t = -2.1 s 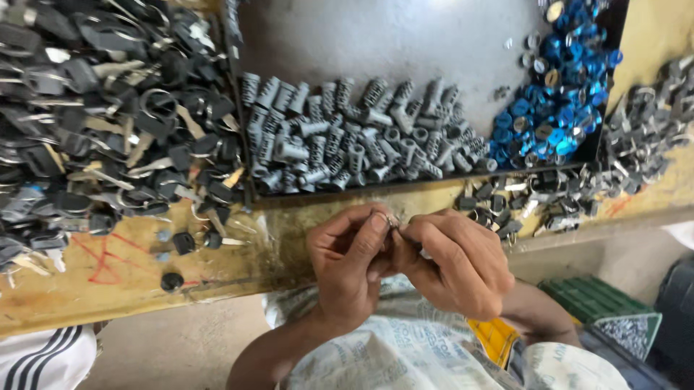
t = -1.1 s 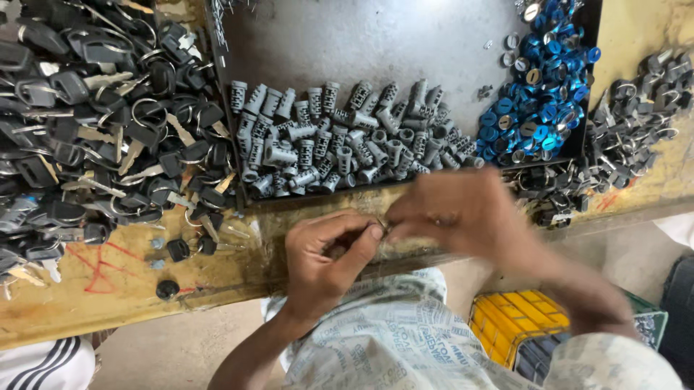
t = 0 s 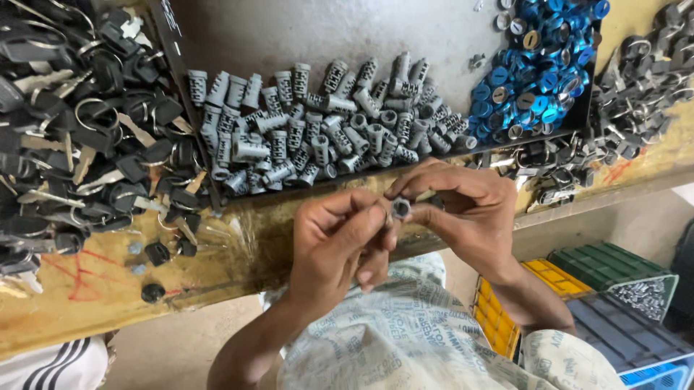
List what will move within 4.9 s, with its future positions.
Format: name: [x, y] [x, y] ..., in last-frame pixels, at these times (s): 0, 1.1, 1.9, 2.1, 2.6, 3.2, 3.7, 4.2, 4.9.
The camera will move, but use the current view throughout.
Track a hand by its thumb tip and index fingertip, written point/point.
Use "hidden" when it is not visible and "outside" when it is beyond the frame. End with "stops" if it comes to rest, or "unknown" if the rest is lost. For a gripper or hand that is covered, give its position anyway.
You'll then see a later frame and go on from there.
grey lock cylinder: [400, 208] [402, 214] [398, 221] [395, 219] [365, 226] [349, 213] [351, 213] [400, 260] hidden
blue lock cap: hidden hidden hidden hidden hidden hidden [409, 22] [409, 258] [401, 266]
left hand: [368, 213]/[385, 230] [388, 211]/[388, 218] [381, 220]/[379, 223] [382, 213]/[380, 216] [359, 216]/[359, 213] [345, 214]/[342, 203] [349, 212]/[347, 203] [402, 263]/[400, 256] [406, 259]/[406, 242]
right hand: [405, 214]/[408, 194] [409, 216]/[410, 196] [409, 225]/[409, 203] [403, 225]/[407, 202] [393, 251]/[403, 211] [473, 14]/[464, 9] [423, 42]/[418, 17] [414, 264]/[425, 246] [412, 272]/[408, 257]

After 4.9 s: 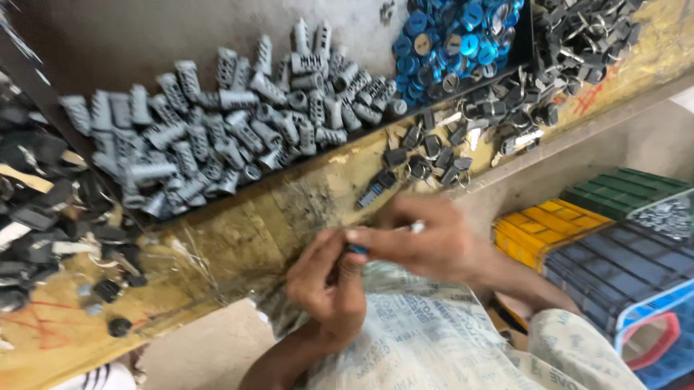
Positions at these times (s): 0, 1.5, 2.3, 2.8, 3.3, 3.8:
blue lock cap: [357, 249] [293, 248] hidden hidden hidden hidden
black keys with blue-capped lock cylinder: [380, 185] [360, 232] hidden hidden hidden hidden
left hand: [359, 241]/[359, 223] [292, 243]/[294, 225] [279, 211]/[287, 203] [287, 205]/[295, 203] [303, 210]/[317, 208] [290, 202]/[291, 197]
right hand: [371, 251]/[361, 238] [325, 245]/[336, 236] outside outside [328, 189]/[316, 188] outside

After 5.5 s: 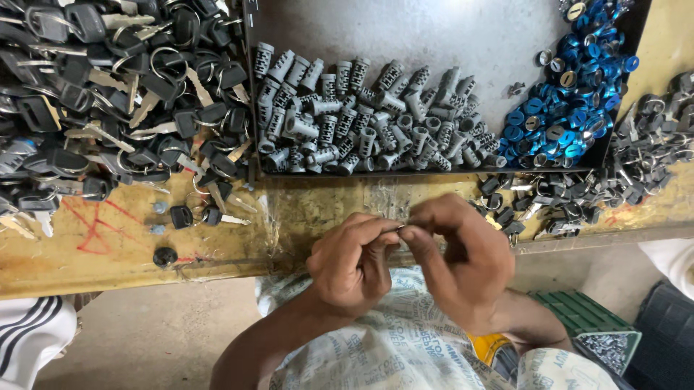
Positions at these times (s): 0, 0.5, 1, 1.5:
left hand: [392, 221]/[396, 218] [359, 210]/[363, 207] [354, 209]/[357, 206] [393, 226]/[405, 223]

